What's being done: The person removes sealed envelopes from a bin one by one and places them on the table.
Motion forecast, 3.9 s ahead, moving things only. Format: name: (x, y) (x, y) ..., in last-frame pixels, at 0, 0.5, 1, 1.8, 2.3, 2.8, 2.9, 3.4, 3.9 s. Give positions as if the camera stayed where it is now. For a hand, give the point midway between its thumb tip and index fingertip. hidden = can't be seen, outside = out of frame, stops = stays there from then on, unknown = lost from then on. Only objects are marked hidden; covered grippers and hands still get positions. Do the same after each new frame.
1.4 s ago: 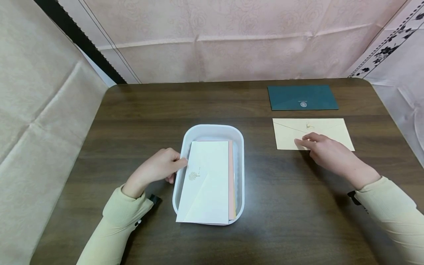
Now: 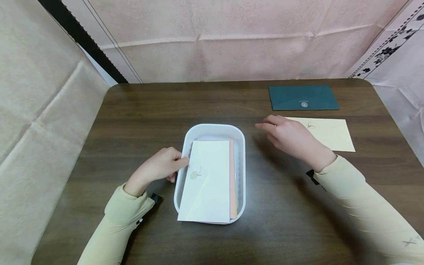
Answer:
white envelope with tree emblem: (207, 180) (207, 180) (208, 181) (204, 186) (202, 198) (198, 211) (197, 213) (196, 217) (196, 218)
right hand: (262, 129) (238, 146) (222, 180) (219, 196) (218, 210) (214, 220) (213, 221) (209, 229) (209, 226)

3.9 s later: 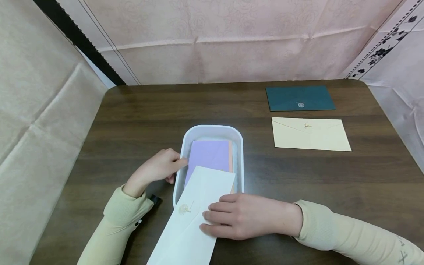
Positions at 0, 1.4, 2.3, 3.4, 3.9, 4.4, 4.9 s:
white envelope with tree emblem: (195, 219) (242, 178) (301, 164) (348, 172) (351, 170) (349, 172) (347, 172)
right hand: (208, 226) (252, 182) (308, 172) (339, 181) (345, 183) (343, 186) (343, 187)

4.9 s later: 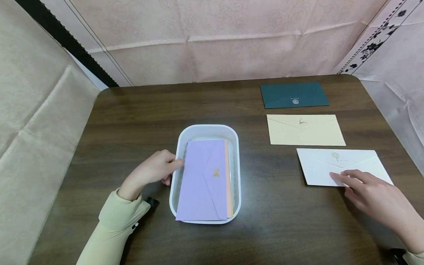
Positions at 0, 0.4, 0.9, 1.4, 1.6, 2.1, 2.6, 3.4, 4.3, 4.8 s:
right hand: (338, 182) (339, 182) (338, 182) (338, 182) (334, 178) (311, 167) (281, 154) (250, 147) (224, 164) (222, 173)

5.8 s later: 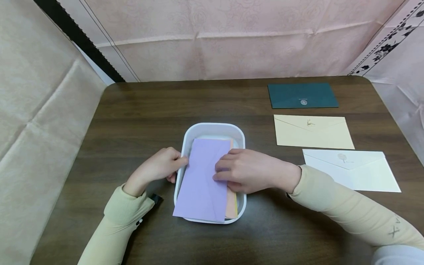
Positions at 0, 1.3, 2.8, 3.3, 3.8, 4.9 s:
lavender envelope: (206, 179) (204, 177) (212, 168) (232, 165) (254, 165) (270, 171)
right hand: (220, 180) (208, 177) (217, 162) (236, 161) (258, 162) (276, 169)

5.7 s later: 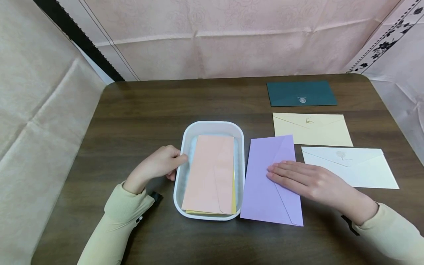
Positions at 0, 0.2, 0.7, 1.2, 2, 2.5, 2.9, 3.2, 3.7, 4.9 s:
lavender envelope: (272, 180) (273, 182) (274, 185) (273, 189) (273, 189) (273, 188) stops
right hand: (277, 179) (279, 180) (280, 186) (280, 190) stops

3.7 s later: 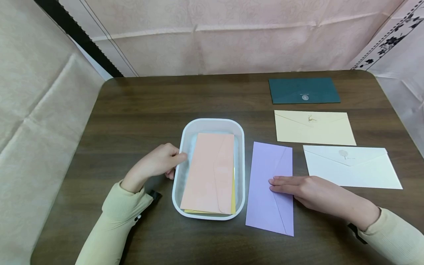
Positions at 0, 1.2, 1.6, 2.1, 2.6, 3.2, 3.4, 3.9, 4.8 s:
right hand: (281, 190) (282, 191) (280, 191) (280, 179) (277, 176) (249, 174) (239, 177) (229, 182) (225, 192)

